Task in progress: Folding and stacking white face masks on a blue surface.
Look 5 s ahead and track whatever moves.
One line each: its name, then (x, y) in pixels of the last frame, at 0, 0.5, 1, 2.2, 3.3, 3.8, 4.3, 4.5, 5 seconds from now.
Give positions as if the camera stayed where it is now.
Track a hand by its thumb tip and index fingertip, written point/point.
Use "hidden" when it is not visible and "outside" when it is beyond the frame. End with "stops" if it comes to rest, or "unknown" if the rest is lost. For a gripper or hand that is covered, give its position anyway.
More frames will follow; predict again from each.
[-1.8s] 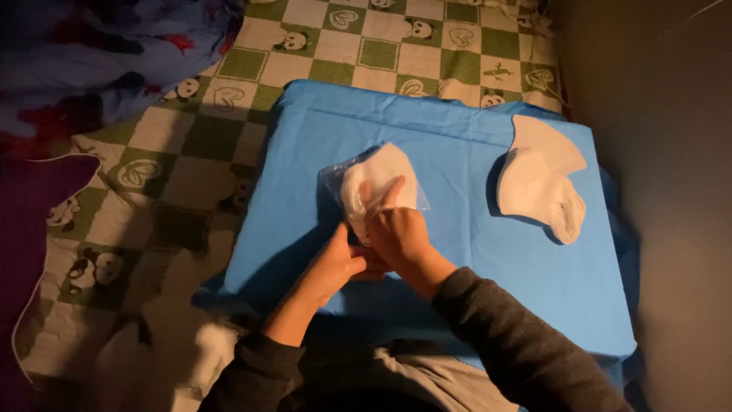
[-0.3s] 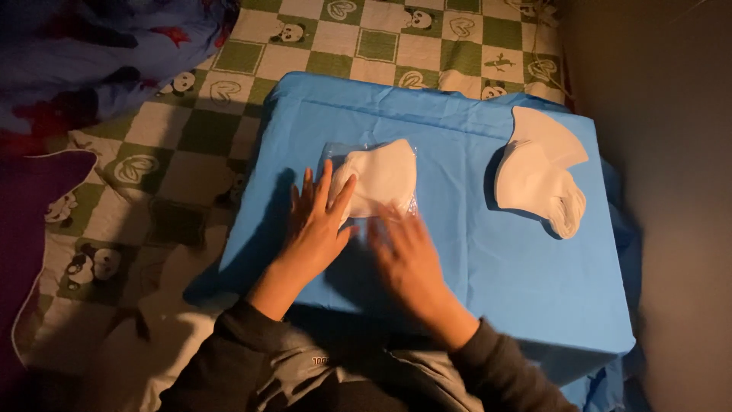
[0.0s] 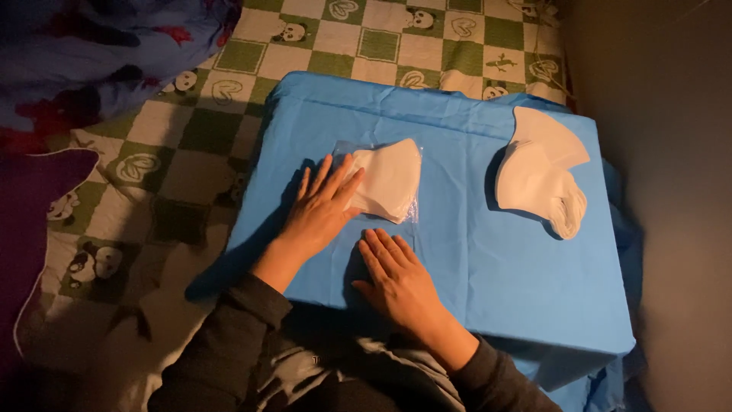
clear plastic bag of white masks: (382, 183) (401, 204) (401, 206) (404, 207) hidden hidden hidden hidden hidden
white face mask: (533, 181) (533, 181) (533, 181) (533, 181) (533, 181) (533, 181) (543, 178) (545, 169) (451, 206)
left hand: (358, 211)/(364, 171) (386, 259)/(395, 216) (383, 243)/(394, 231) (382, 240)/(368, 206) unknown
right hand: (353, 279)/(361, 239) (432, 290)/(425, 257) (447, 259)/(432, 249) (446, 228)/(443, 232) (496, 235)/(496, 218) (512, 187)/(532, 163) (515, 179)/(518, 181) (540, 179)/(551, 195) (483, 230)/(487, 205)

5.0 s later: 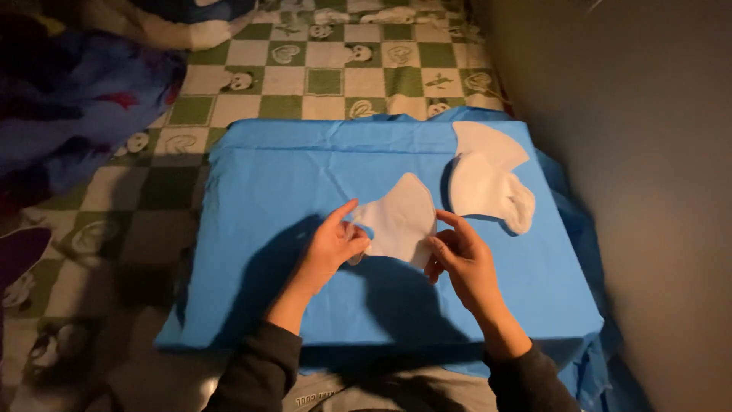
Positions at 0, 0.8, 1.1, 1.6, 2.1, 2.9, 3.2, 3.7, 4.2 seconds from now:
white face mask: (401, 221) (390, 229) (389, 231) (389, 232) (389, 254) hidden hidden hidden hidden
white face mask: (485, 189) (485, 189) (485, 189) (475, 182) (395, 215) (390, 228) stops
white face mask: hidden hidden hidden hidden (479, 186) (479, 186) (479, 186) (476, 183) (462, 182)
left hand: (366, 243)/(353, 202) (350, 233)/(348, 218) (352, 231)/(348, 219) (354, 229)/(349, 219) (355, 233)/(343, 200) (341, 232)/(346, 220) (345, 231)/(345, 217) (347, 230)/(345, 218) (354, 230)/(345, 209)
right hand: (432, 238)/(433, 215) (445, 224)/(446, 203) (450, 198)/(465, 174) (462, 201)/(469, 179) (425, 229)/(430, 189) (417, 246)/(408, 227) (454, 218)/(463, 195) (450, 207)/(469, 173) (468, 194)/(471, 191)

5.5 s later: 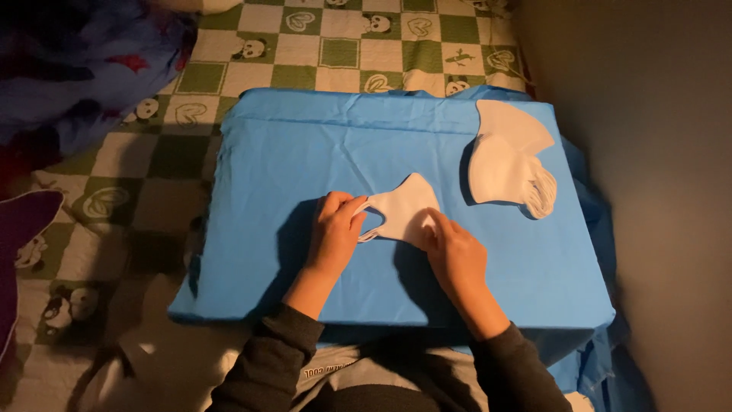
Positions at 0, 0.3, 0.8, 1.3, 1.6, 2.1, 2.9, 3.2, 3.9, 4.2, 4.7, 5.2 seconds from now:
thick bundle of white face masks: hidden hidden hidden hidden hidden (580, 316) (586, 245) (526, 210) stops
white face mask: hidden hidden hidden hidden hidden hidden hidden hidden hidden (518, 207) (461, 228) (407, 204)
left hand: (367, 215)/(366, 199) (358, 214)/(358, 195) (363, 203)/(363, 187) (355, 203)/(357, 189) (353, 204)/(356, 190) (356, 206)/(359, 191) (353, 208)/(355, 192) (356, 209)/(359, 195) (364, 210)/(363, 189) (364, 211)/(361, 189) (381, 225)/(379, 184) (363, 205)/(365, 187)
right hand: (431, 232)/(433, 211) (607, 270)/(623, 251) (582, 317)/(593, 328) (556, 283)/(578, 276) (561, 278)/(577, 278) (563, 289)/(578, 296) (569, 243)/(568, 195) (510, 201)/(515, 173) (481, 222)/(503, 186) (488, 231)/(504, 204) (477, 272)/(481, 250) (437, 221)/(448, 195)

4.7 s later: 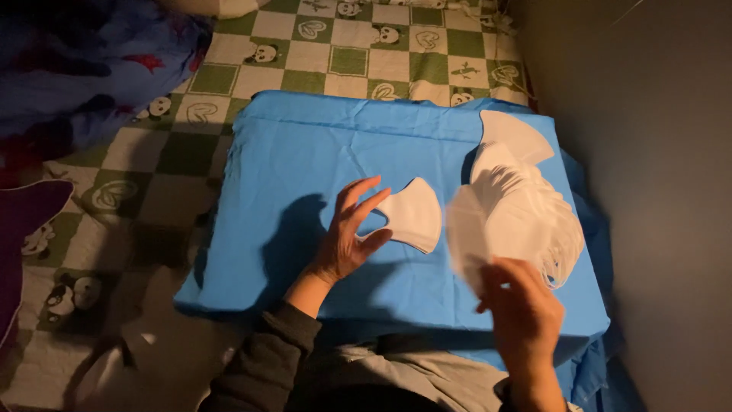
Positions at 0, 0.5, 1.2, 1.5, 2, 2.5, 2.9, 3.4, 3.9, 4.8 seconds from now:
thick bundle of white face masks: (525, 221) (525, 221) (525, 221) (539, 218) (549, 202) stops
white face mask: (471, 238) (417, 212) (420, 213) (421, 213) (421, 211) (421, 211) (421, 211) (421, 211) hidden hidden
white face mask: hidden (524, 232) (524, 232) (534, 227) (552, 212) (556, 214) (546, 218) (465, 243) (414, 214) (419, 216)
left hand: (390, 232)/(388, 191) (370, 210)/(373, 193) (368, 215)/(371, 203) (368, 217)/(370, 203) (370, 217)/(369, 198) (376, 215)/(368, 193) (382, 216)/(376, 196) (395, 247)/(394, 191) (373, 212)/(377, 198) (385, 210)/(370, 196)
right hand: (483, 282)/(489, 261) (443, 230)/(455, 204) (445, 244)/(453, 215) (476, 235)/(519, 192) (510, 228)/(543, 205) (532, 237)/(538, 227) (557, 244)/(558, 227) (497, 279)/(513, 241) (445, 229)/(444, 201) (518, 238)/(545, 213)

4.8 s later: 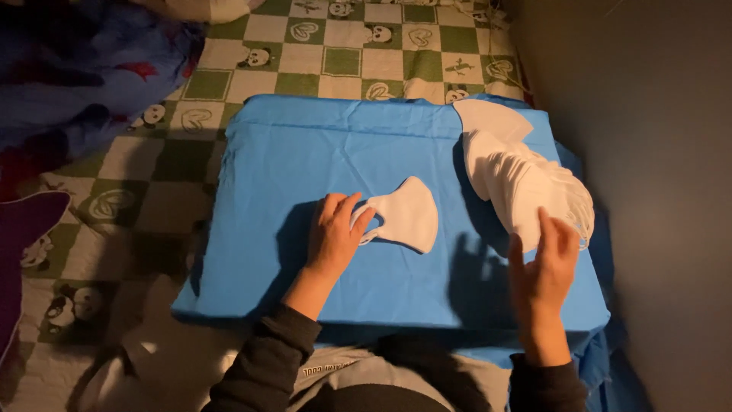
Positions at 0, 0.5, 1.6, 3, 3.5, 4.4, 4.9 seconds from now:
white face mask: (542, 208) (543, 209) (415, 213) (408, 211) stops
white face mask: hidden hidden (538, 204) (538, 204) (538, 204) (542, 200) (579, 197)
left hand: (376, 210)/(361, 197) (375, 212)/(364, 197) (379, 216)/(357, 180) (361, 214)/(353, 199) (343, 235)/(338, 217) stops
right hand: (510, 233)/(535, 208) (518, 239)/(536, 217) (449, 234)/(447, 203) (443, 237)/(439, 215) (500, 221)/(522, 201) (517, 219)/(527, 207) (575, 234)/(585, 222)

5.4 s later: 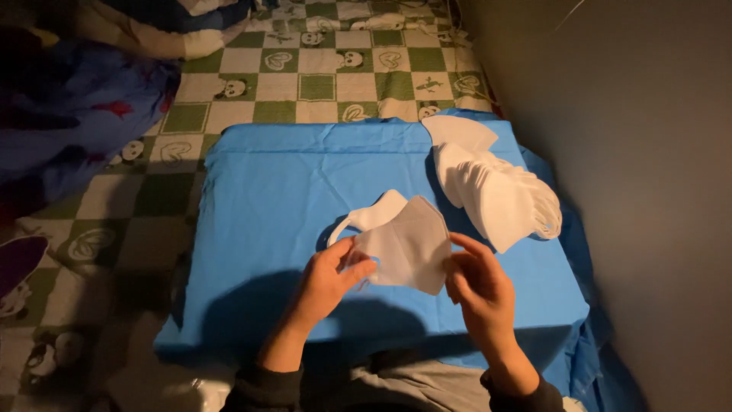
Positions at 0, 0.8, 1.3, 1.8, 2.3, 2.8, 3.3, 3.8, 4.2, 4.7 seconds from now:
white face mask: (409, 246) (384, 221) (383, 224) (379, 222) (379, 222) (379, 222) hidden hidden hidden hidden
white face mask: (508, 212) (508, 212) (508, 212) (508, 212) (510, 210) (429, 245) (387, 219) stops
left hand: (371, 269)/(372, 246) (343, 223)/(342, 210) (346, 233)/(334, 218) (361, 278)/(366, 274) (362, 280)/(366, 274) (372, 278)/(350, 225) (338, 227)/(339, 214) (341, 234)/(340, 219) (339, 242)/(325, 219) (365, 291)/(367, 274)
right hand: (452, 278)/(453, 238) (417, 227)/(409, 210) (420, 238)/(415, 220) (480, 229)/(503, 206) (504, 228)/(507, 220) (474, 282)/(473, 254) (418, 229)/(417, 205) (410, 235)/(404, 222) (446, 240)/(442, 215) (490, 239)/(509, 213)

